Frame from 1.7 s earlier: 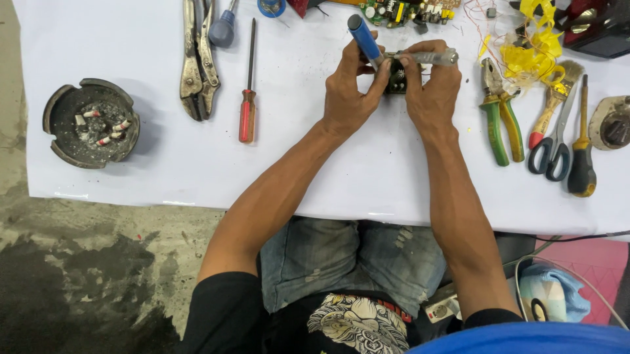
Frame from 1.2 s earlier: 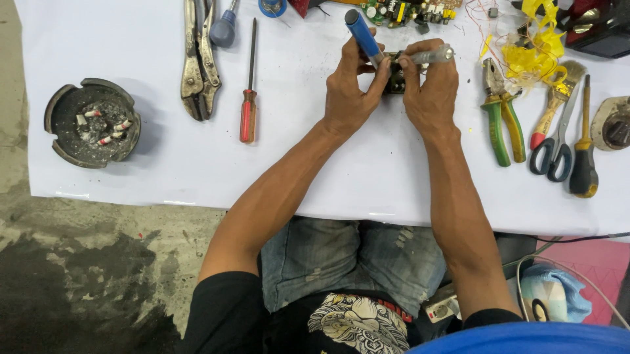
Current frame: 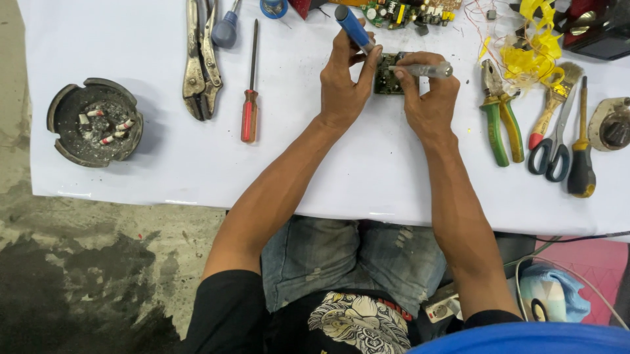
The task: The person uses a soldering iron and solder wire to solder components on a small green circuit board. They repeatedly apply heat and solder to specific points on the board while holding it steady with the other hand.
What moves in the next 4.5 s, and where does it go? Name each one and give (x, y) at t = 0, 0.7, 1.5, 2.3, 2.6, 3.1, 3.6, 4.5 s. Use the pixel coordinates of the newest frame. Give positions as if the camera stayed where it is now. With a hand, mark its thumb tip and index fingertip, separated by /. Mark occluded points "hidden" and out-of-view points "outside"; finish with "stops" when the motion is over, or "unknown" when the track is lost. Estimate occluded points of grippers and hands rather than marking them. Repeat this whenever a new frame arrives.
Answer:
blue-handled soldering iron: (356, 32) (359, 33) (370, 50) (370, 45) (367, 41) (361, 41) (366, 40) (369, 45)
clear pen-shaped tool with metal tip: (423, 70) (428, 71) (444, 69) (441, 65) (438, 63) (448, 66) (434, 70) (434, 72)
small green circuit board: (391, 74) (393, 75) (406, 75) (404, 73) (401, 73) stops
left hand: (379, 52)/(358, 22) (380, 52)/(362, 23) (392, 66)/(377, 37) (391, 68)/(379, 37) (389, 66)/(377, 35) (384, 62)/(366, 33) (387, 62)/(370, 29) (389, 68)/(377, 36)
right hand: (398, 66)/(402, 63) (402, 67)/(406, 64) (416, 64)/(421, 65) (414, 63)/(418, 64) (411, 59)/(415, 63) (418, 63)/(422, 64) (406, 71)/(412, 74) (407, 72)/(416, 75)

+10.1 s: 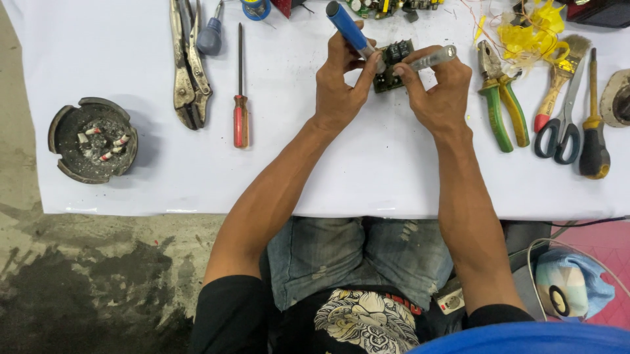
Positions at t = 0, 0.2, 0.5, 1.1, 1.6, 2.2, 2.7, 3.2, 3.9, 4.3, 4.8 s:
blue-handled soldering iron: (352, 33) (354, 36) (352, 35) (353, 36) (354, 34) (361, 45) (359, 40) (362, 42) (360, 45) (358, 40) (357, 39)
clear pen-shaped tool with metal tip: (429, 60) (427, 60) (426, 62) (431, 60) (425, 62) (426, 61) (444, 56) (463, 49) (475, 42) (472, 40) (468, 45)
left hand: (378, 57)/(358, 25) (378, 57)/(359, 25) (378, 57)/(358, 27) (379, 59)/(358, 26) (379, 57)/(359, 26) (385, 63)/(366, 32) (385, 64)/(367, 31) (386, 65)/(369, 33) (385, 63)/(366, 35) (383, 59)/(364, 30) (381, 58)/(365, 29)
right hand: (396, 62)/(406, 64) (394, 64)/(402, 65) (395, 65)/(404, 66) (398, 62)/(407, 65) (393, 67)/(401, 67) (393, 66)/(403, 66) (413, 58)/(422, 60) (430, 49)/(438, 54) (444, 41)/(451, 46) (439, 44)/(444, 49) (435, 43)/(439, 49)

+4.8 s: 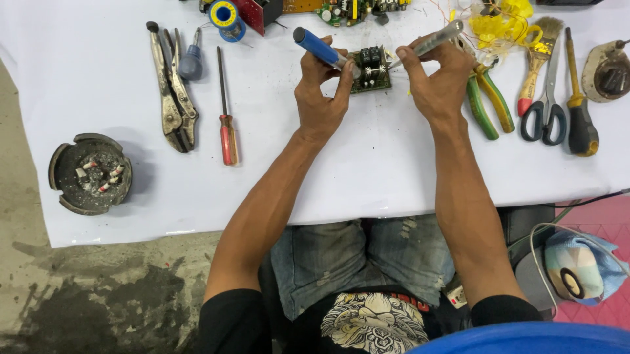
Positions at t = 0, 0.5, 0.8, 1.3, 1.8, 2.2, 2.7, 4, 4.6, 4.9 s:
blue-handled soldering iron: (323, 51) (322, 50) (320, 48) (312, 51) (306, 43) stops
clear pen-shaped tool with metal tip: (431, 42) (443, 40) (426, 47) (387, 45) (392, 49) (380, 54) (378, 52) (381, 49) stops
small green circuit board: (369, 70) (366, 71) (364, 70) (357, 73) (356, 76) (351, 77) stops
left hand: (349, 65)/(328, 41) (348, 65)/(325, 40) (347, 63)/(323, 37) (341, 60)/(313, 39) (333, 57)/(307, 35) stops
right hand: (399, 45)/(405, 49) (412, 40)/(414, 44) (403, 42)/(405, 35) (363, 49)/(374, 43) (368, 50)/(376, 47) (359, 54)/(369, 51) (355, 53)/(363, 52) (361, 49)/(367, 47) stops

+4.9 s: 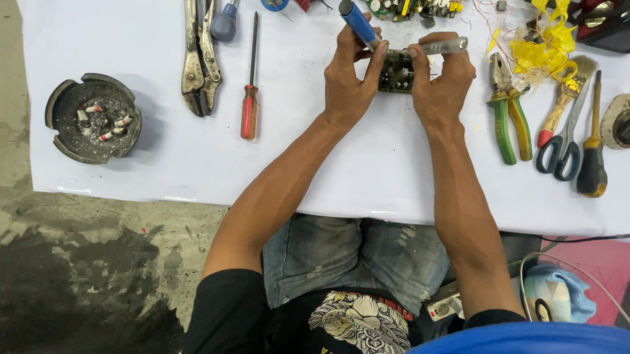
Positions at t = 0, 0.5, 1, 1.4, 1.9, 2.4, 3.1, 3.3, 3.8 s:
clear pen-shaped tool with metal tip: (437, 47) (436, 55) (429, 61) (430, 58) (440, 54) (433, 51) (434, 58) (438, 58) (432, 59)
right hand: (414, 43)/(422, 44) (409, 52)/(416, 52) (403, 56)/(411, 57) (404, 54)/(413, 56) (415, 49)/(424, 49) (407, 48)/(417, 48) (406, 55)/(416, 55) (411, 53)/(422, 54) (405, 56)/(415, 55)

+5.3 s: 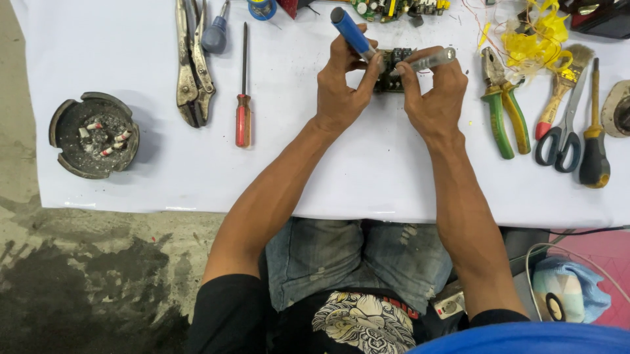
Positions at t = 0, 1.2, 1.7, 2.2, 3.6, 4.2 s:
blue-handled soldering iron: (355, 37) (359, 37) (350, 27) (348, 28) stops
left hand: (378, 59)/(360, 27) (380, 59)/(362, 29) (374, 50)/(354, 20) stops

